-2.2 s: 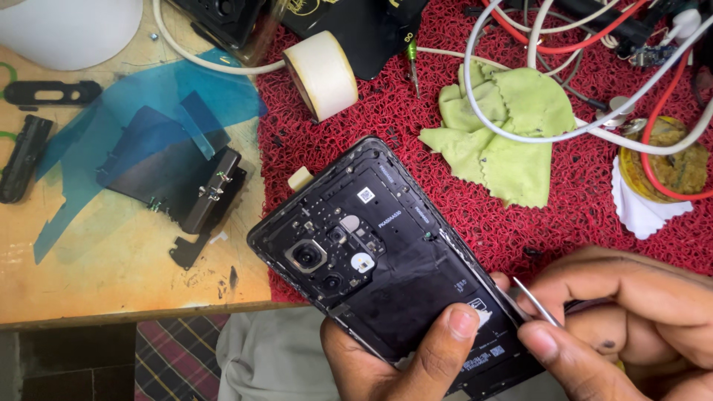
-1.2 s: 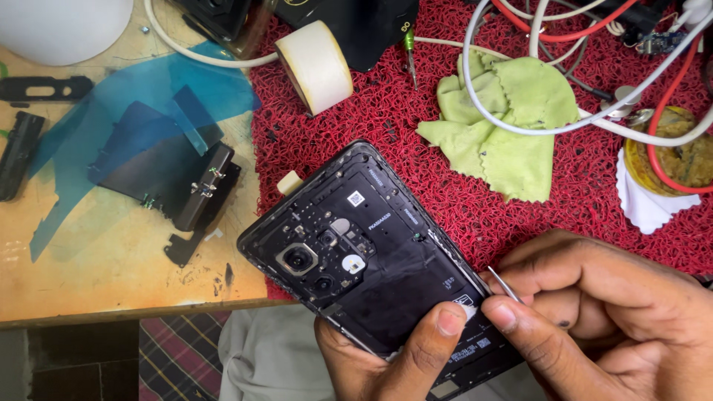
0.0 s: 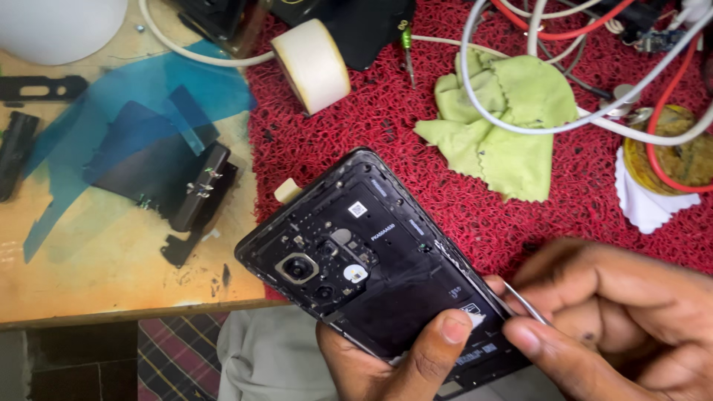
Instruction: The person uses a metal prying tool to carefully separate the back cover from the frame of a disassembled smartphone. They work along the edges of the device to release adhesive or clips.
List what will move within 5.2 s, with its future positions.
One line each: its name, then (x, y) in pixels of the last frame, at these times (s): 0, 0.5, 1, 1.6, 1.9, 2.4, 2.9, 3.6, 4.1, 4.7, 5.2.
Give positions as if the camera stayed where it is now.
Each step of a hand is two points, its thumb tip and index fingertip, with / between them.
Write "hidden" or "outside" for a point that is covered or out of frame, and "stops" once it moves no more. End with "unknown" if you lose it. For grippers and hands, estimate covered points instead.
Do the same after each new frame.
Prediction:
metal tweezers (prying tool): (531, 309) (528, 304) (516, 297) (534, 302) (577, 319) (579, 329) hidden hidden hidden hidden (571, 314)
left hand: (461, 315)/(443, 255) (457, 322)/(449, 273) (454, 336)/(446, 280) (448, 333)/(448, 281) (449, 326)/(445, 276) (451, 329)/(447, 276) (455, 331)/(460, 285) (443, 332)/(456, 277) (446, 326)/(458, 282) (436, 324)/(415, 250) (451, 325)/(450, 263)
right hand: (524, 323)/(521, 309) (522, 326)/(522, 315) (511, 318)/(514, 304) (525, 318)/(517, 291) (495, 317)/(501, 277) (516, 287)/(514, 269) (507, 347)/(510, 346) (567, 377)/(548, 343) (579, 379)/(536, 321) (557, 328)/(512, 283) (527, 308)/(550, 281)

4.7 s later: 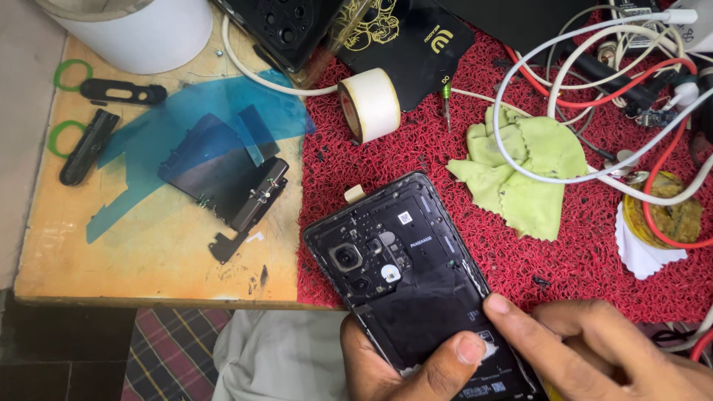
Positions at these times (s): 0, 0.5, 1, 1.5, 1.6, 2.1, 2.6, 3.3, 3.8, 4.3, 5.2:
metal tweezers (prying tool): hidden (582, 355) (578, 358) (584, 363) (581, 364) (578, 354) (563, 337) (572, 355) (603, 374) (605, 323) (644, 318)
left hand: (469, 345)/(448, 279) (481, 349)/(476, 295) (478, 350)/(439, 273) (477, 353)/(457, 282) (477, 351)/(457, 279) (477, 349)/(467, 295) (479, 347)/(463, 286) (479, 341)/(472, 301) (477, 351)/(479, 300) (475, 346)/(473, 296) (475, 342)/(484, 312)
right hand: (561, 375)/(522, 324) (541, 346)/(563, 322) (521, 334)/(538, 320) (527, 344)/(540, 330) (527, 344)/(540, 330) (524, 343)/(526, 321) (546, 340)/(543, 314) (523, 318)/(536, 318) (522, 318)/(528, 295) (551, 292)/(557, 294) (556, 352)/(564, 305)

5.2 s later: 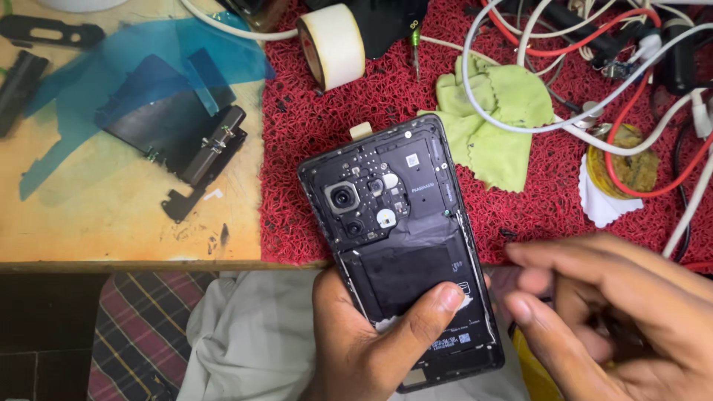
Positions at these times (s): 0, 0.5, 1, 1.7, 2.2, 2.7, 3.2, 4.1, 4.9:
black smartphone with exposed internals: (403, 256) (403, 253) (408, 258) (413, 262) (416, 264) (420, 266) (412, 254) stops
metal tweezers (prying tool): (610, 261) (629, 257) hidden hidden hidden hidden (588, 400) outside outside
left hand: (450, 293)/(458, 264) (448, 297)/(456, 265) (451, 287)/(463, 268) (451, 292)/(470, 266) (450, 297)/(469, 269) (450, 289)/(460, 247) (441, 284)/(459, 252) (455, 295)/(463, 262) (457, 296)/(462, 259)
right hand: (526, 301)/(535, 255) (533, 254)/(526, 246) (540, 339)/(516, 306) (492, 383)/(510, 310) outside/(539, 375) outside/(524, 387) outside/(557, 364) outside/(528, 357) outside/(533, 368)

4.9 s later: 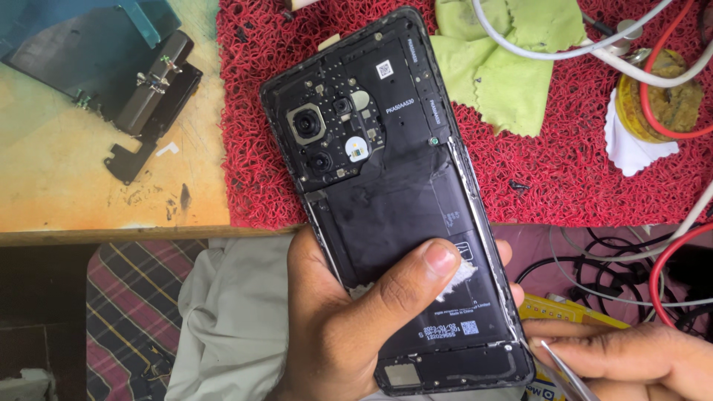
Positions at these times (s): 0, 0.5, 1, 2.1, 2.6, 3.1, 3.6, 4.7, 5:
black smartphone with exposed internals: (397, 205) (399, 207) (400, 209) (421, 225) (402, 222) (407, 214) (410, 213) (407, 207) (423, 223)
metal tweezers (prying tool): (568, 373) (568, 375) (565, 374) (681, 357) (597, 315) (608, 321) (621, 311) hidden hidden
left hand: (445, 254)/(455, 213) (442, 258)/(454, 212) (446, 258)/(459, 217) (455, 263)/(475, 224) (436, 248)/(452, 215) (441, 236)/(457, 203) (449, 231)/(458, 196) (452, 231)/(460, 203) (464, 245)/(465, 211)
right hand: (590, 384)/(538, 335) (601, 392)/(546, 344) (597, 399)/(541, 353) (628, 361)/(588, 301) (570, 339)/(555, 319) (545, 332)/(548, 291) (542, 354)/(547, 320) (544, 343)/(561, 326) (554, 338)/(540, 310)

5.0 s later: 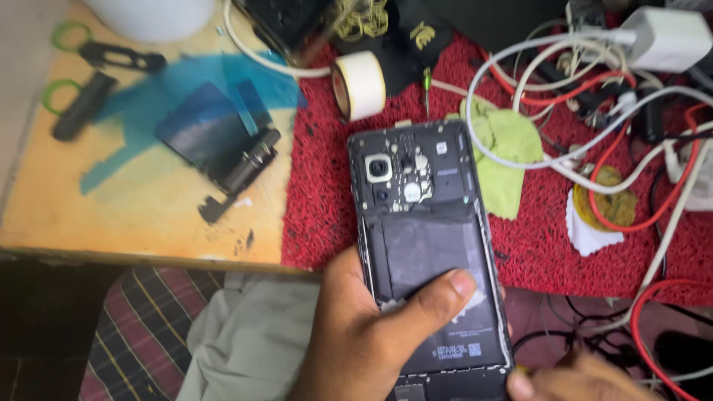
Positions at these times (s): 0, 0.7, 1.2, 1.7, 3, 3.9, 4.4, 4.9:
black smartphone with exposed internals: (429, 267) (445, 317) (434, 310) (421, 287) (414, 294) (413, 298) (414, 298) (418, 301)
metal tweezers (prying tool): hidden (585, 331) (577, 289) (537, 303) (528, 323) (515, 310) (511, 307) (518, 310)
left hand: (460, 285)/(460, 260) (447, 314)/(462, 264) (456, 261)/(454, 240) (451, 259)/(444, 246) (440, 271)/(431, 252) (450, 275)/(439, 262) (451, 281)/(445, 262) (452, 292)/(451, 270)
right hand: (535, 392)/(521, 361) (523, 336)/(518, 313) (560, 296)/(563, 273) (507, 311)/(527, 282) (496, 328)/(523, 306) (491, 315)/(514, 303) (498, 319)/(512, 312) (497, 329)/(518, 311)

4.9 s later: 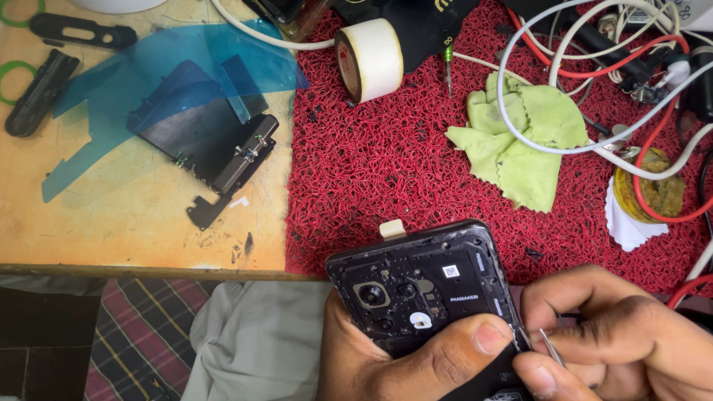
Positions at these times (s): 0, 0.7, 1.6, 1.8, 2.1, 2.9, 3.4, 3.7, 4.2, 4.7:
black smartphone with exposed internals: (443, 350) (441, 353) (441, 362) (442, 360) (444, 361) (447, 362) (471, 363) (465, 359) stops
metal tweezers (prying tool): (553, 350) (543, 341) (534, 334) (539, 335) (537, 327) (542, 339) (559, 340) (569, 340) (571, 355) (556, 338)
left hand: (484, 342)/(482, 313) (485, 335)/(480, 308) (487, 349)/(491, 314) (489, 350)/(492, 311) (490, 340)/(496, 296) (497, 359)/(500, 307) (521, 349)/(511, 308) (507, 339)/(502, 304) (508, 340)/(505, 305) (505, 342)/(499, 311)
right hand: (527, 367)/(554, 352) (519, 342)/(543, 338) (525, 339)/(540, 347) (517, 343)/(542, 346) (526, 338)/(541, 346) (521, 347)/(544, 355) (599, 352)/(621, 332) (550, 353)/(558, 320) (542, 355)/(550, 333) (547, 347)/(562, 342)

